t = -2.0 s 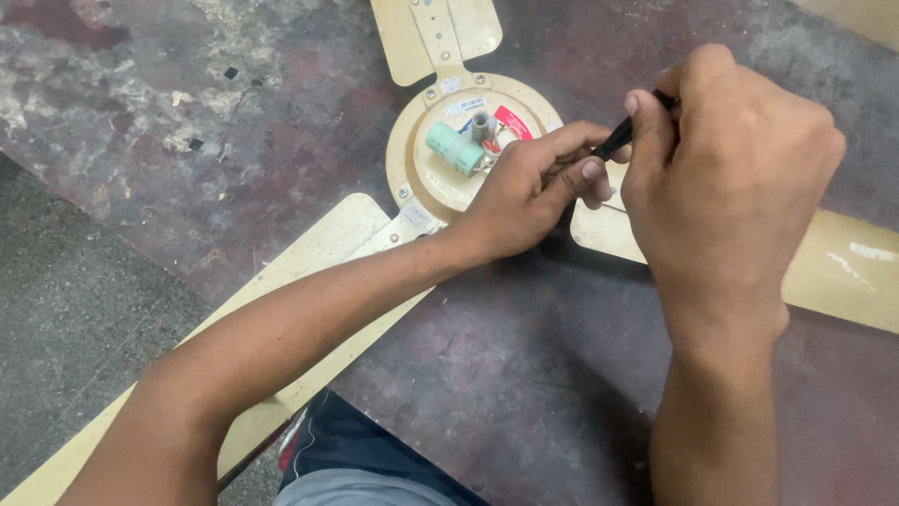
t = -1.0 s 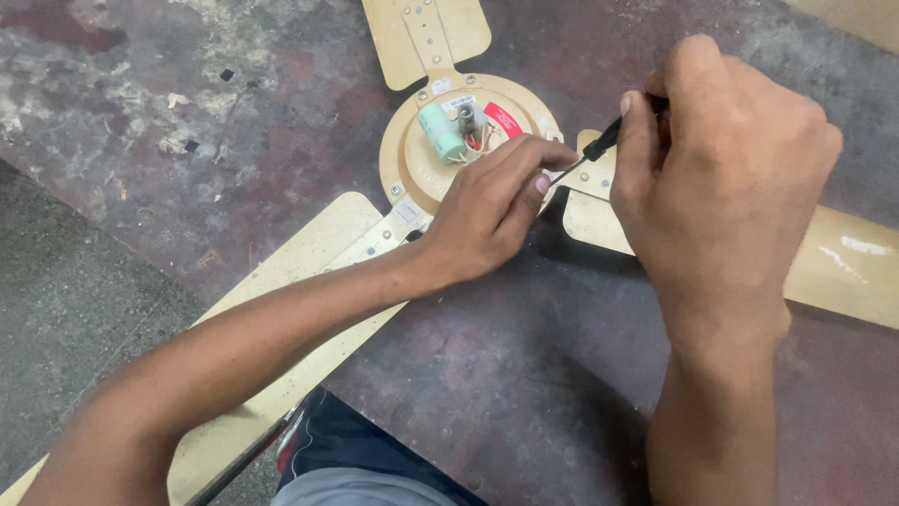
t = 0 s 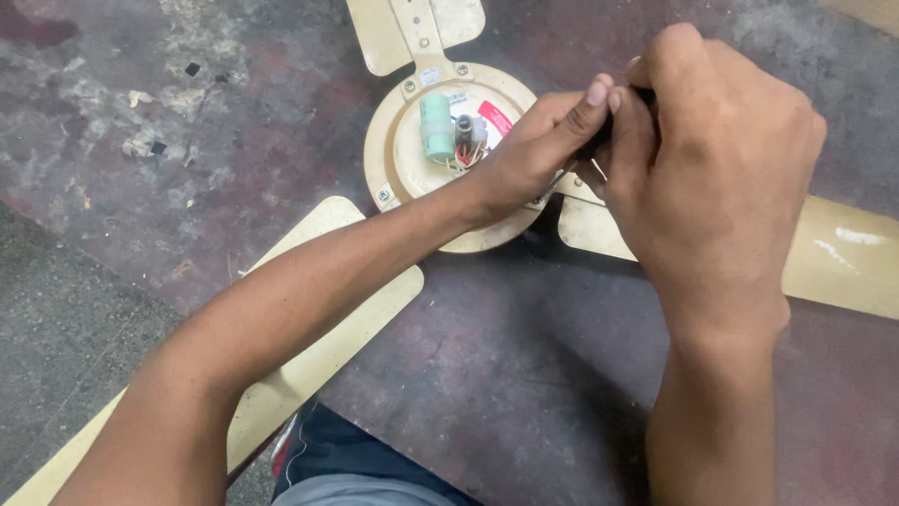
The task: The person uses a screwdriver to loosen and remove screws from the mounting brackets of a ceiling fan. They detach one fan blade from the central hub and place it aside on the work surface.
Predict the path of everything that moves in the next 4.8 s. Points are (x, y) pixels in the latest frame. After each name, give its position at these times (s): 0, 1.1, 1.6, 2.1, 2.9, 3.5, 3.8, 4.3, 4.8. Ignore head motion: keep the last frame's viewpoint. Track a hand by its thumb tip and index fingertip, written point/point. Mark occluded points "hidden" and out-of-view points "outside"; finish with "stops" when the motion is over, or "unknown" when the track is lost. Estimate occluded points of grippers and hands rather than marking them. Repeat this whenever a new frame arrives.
black-handled screwdriver: (593, 146) (613, 134) (611, 150) (612, 147) (593, 151) (624, 116) (629, 122) (605, 149) (592, 152)
left hand: (597, 88)/(646, 139) (614, 105)/(637, 172) (621, 117)/(632, 184) (625, 116)/(643, 172) (615, 114)/(650, 161) (619, 110)/(646, 155) (625, 115)/(650, 164) (622, 110)/(653, 160) (615, 111)/(642, 163)
right hand: (644, 108)/(658, 113) (678, 123)/(648, 99) (653, 104)/(690, 113) (665, 108)/(673, 111) (649, 97)/(618, 69) (675, 99)/(667, 45) (661, 99)/(699, 104) (660, 99)/(688, 108) (667, 99)/(661, 108)

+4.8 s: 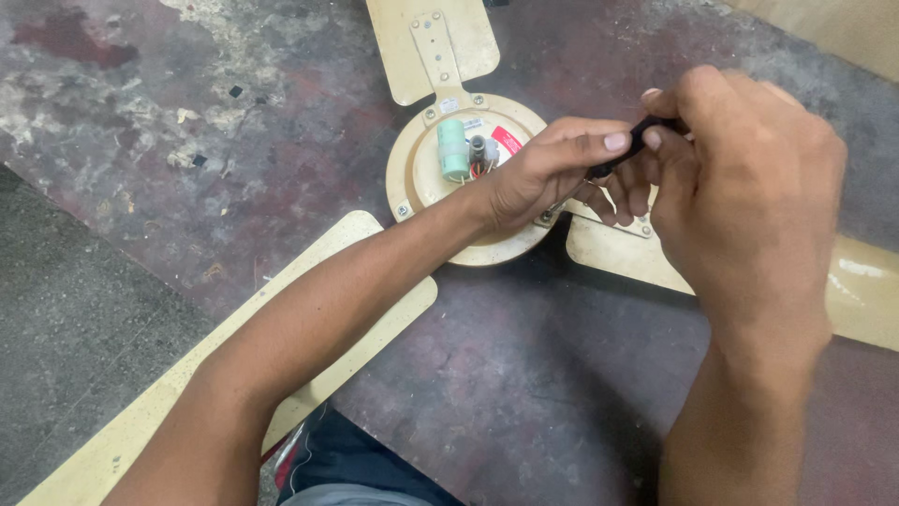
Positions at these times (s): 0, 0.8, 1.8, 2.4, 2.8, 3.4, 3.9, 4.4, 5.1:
black-handled screwdriver: (603, 169) (609, 167) (607, 170) (621, 159) (604, 170) (618, 145) (627, 156) (604, 167) (614, 175)
left hand: (624, 133)/(648, 181) (624, 132)/(650, 167) (618, 139)/(661, 155) (624, 141)/(646, 177) (620, 146)/(648, 180) (627, 164)/(638, 178) (621, 156)/(647, 177) (611, 131)/(649, 164) (629, 152)/(639, 187)
right hand: (671, 123)/(666, 130) (642, 117)/(669, 87) (666, 131)/(637, 102) (657, 119)/(692, 129) (668, 143)/(657, 132) (659, 134)/(674, 108) (659, 131)/(662, 131) (667, 139)/(641, 117) (658, 126)/(681, 134)

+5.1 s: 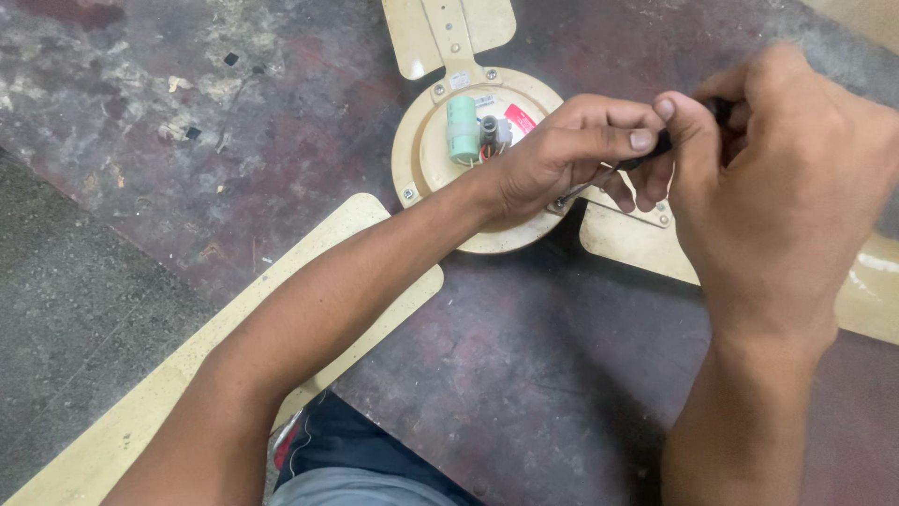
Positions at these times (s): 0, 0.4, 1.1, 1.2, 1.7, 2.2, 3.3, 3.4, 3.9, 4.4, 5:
black-handled screwdriver: (635, 160) (624, 155) (661, 141) (660, 141) (623, 154) (634, 155) (641, 150) (650, 141) (627, 153) (657, 150) (636, 161)
left hand: (653, 135)/(660, 174) (641, 123)/(673, 158) (654, 145)/(657, 178) (654, 145)/(659, 171) (637, 123)/(656, 164) (645, 131)/(652, 176) (648, 130)/(658, 173) (646, 138)/(658, 173) (641, 130)/(656, 174) (661, 169)/(656, 176) (660, 140)/(664, 192)
right hand: (688, 108)/(714, 117) (686, 131)/(670, 110) (700, 113)/(730, 122) (696, 113)/(719, 124) (717, 154)/(675, 137) (701, 127)/(717, 120) (696, 120)/(727, 125) (695, 124)/(718, 122) (707, 125)/(692, 110) (688, 123)/(708, 126) (705, 132)/(672, 136)

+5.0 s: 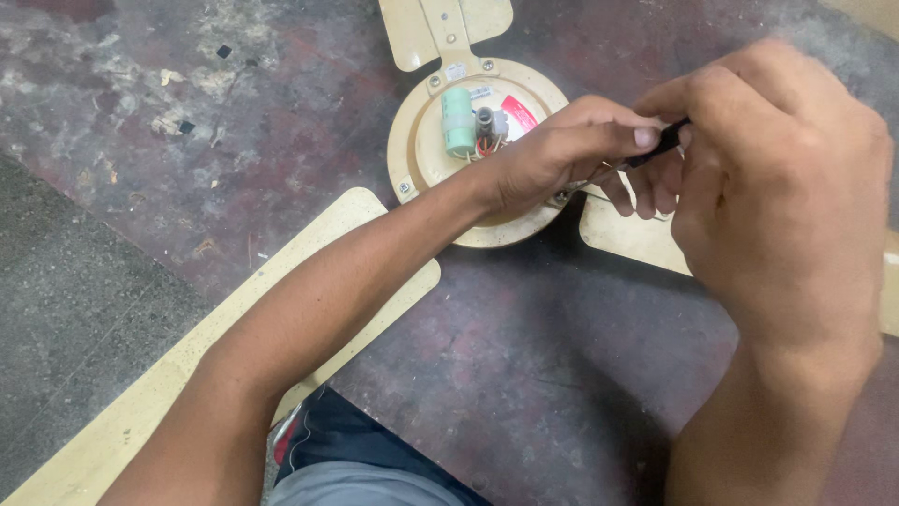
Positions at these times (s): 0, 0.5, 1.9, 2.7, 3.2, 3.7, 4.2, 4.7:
black-handled screwdriver: (641, 156) (663, 154) (657, 151) (620, 55) (600, 45) (607, 47) (616, 47) (619, 48)
small metal screw: (560, 197) (560, 202) (561, 197) (564, 194) (629, 160) (688, 129) hidden hidden
left hand: (666, 134)/(668, 187) (668, 181)/(650, 179) (671, 181)/(646, 158) (607, 49)/(634, 92) (590, 43)/(621, 76) (604, 48)/(633, 81) (606, 48)/(631, 84) (612, 51)/(632, 89)
right hand: (712, 126)/(678, 130) (697, 126)/(720, 108) (701, 131)/(716, 135) (620, 202)/(638, 175) (587, 196)/(579, 185) (707, 130)/(701, 107) (744, 113)/(735, 103) (731, 120)/(736, 117)

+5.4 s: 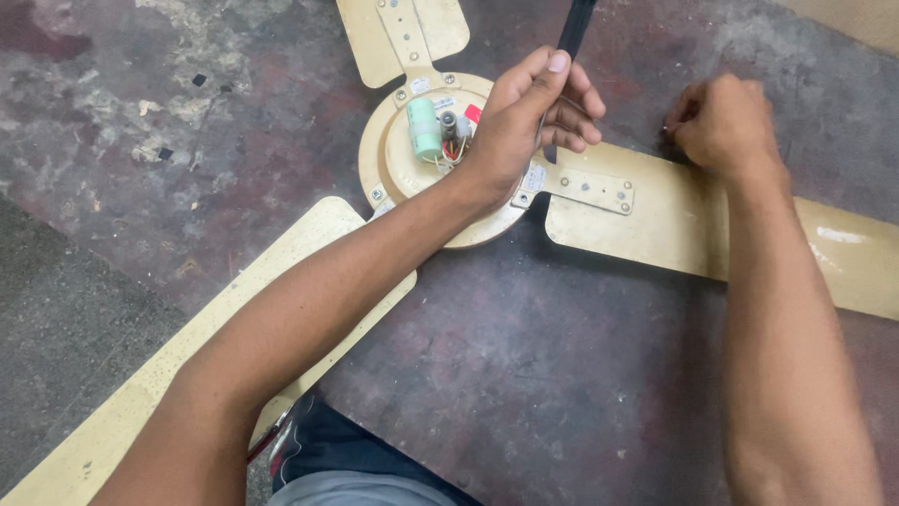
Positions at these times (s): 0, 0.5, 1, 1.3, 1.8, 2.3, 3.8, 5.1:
black-handled screwdriver: (565, 56) (570, 56) (573, 54) (571, 57) (569, 57) (558, 57) (594, 62) (590, 72)
cream fan blade with white paint marks: (714, 225) (714, 225) (714, 225) (714, 225) (749, 243) (794, 146) (781, 32) (817, 44)
small metal screw: hidden (569, 244) (562, 263) (558, 275) (552, 293) stops
left hand: (557, 52)/(580, 88) (561, 57)/(583, 92) (564, 57)/(584, 93) (565, 59)/(585, 94) (560, 65)/(581, 98) (550, 66)/(577, 80) (588, 65)/(603, 101) (589, 85)/(603, 116)
right hand: (683, 126)/(677, 109) (593, 247)/(587, 231) (543, 300)/(540, 287) (537, 306)/(542, 290) (652, 269)/(644, 183) (775, 167)/(774, 138) (722, 81)/(752, 47) (618, 106)/(613, 109)

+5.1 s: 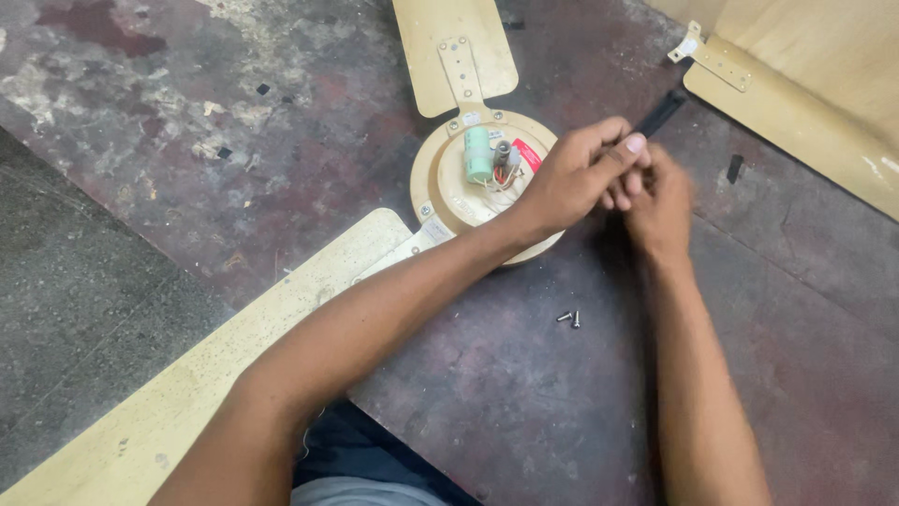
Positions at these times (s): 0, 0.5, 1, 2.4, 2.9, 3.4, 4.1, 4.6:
black-handled screwdriver: (642, 134) (513, 124) (389, 78) (721, 206) (740, 193) (729, 129) (874, 192) (809, 204)
cream ceiling fan: (490, 186) (504, 185) (498, 202) (544, 318) (576, 290) (608, 280) (607, 271) (607, 271)
left hand: (643, 143)/(647, 170) (521, 131)/(505, 140) (425, 74)/(414, 90) (711, 239)/(695, 232) (737, 232)/(727, 219) (738, 163)/(721, 152) (867, 219)/(863, 220) (803, 238)/(774, 225)
right hand: (644, 165)/(637, 168) (574, 176)/(564, 157) (565, 206)/(565, 174) (621, 356)/(590, 348) (654, 344)/(613, 343) (676, 326)/(641, 361) (863, 162)/(877, 148) (832, 169)/(863, 142)

